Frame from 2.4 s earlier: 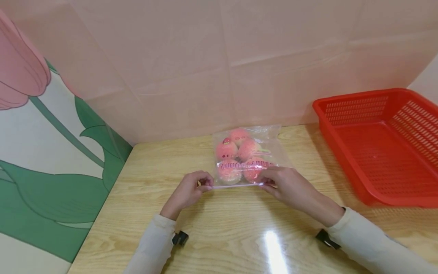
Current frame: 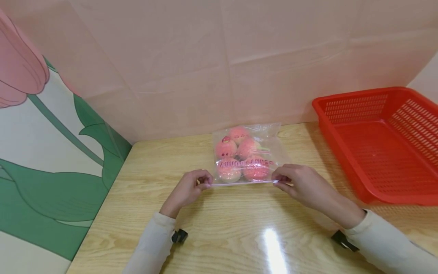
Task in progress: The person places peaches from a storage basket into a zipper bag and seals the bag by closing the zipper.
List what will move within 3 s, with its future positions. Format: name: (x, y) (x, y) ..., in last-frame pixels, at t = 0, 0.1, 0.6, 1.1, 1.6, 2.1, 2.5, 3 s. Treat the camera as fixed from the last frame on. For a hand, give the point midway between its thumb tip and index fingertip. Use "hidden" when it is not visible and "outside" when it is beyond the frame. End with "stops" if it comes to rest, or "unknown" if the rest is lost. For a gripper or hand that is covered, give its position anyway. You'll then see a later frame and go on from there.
right hand: (283, 184) (283, 185) (286, 186) (290, 185) (292, 185) (297, 185) (301, 185) (305, 184)

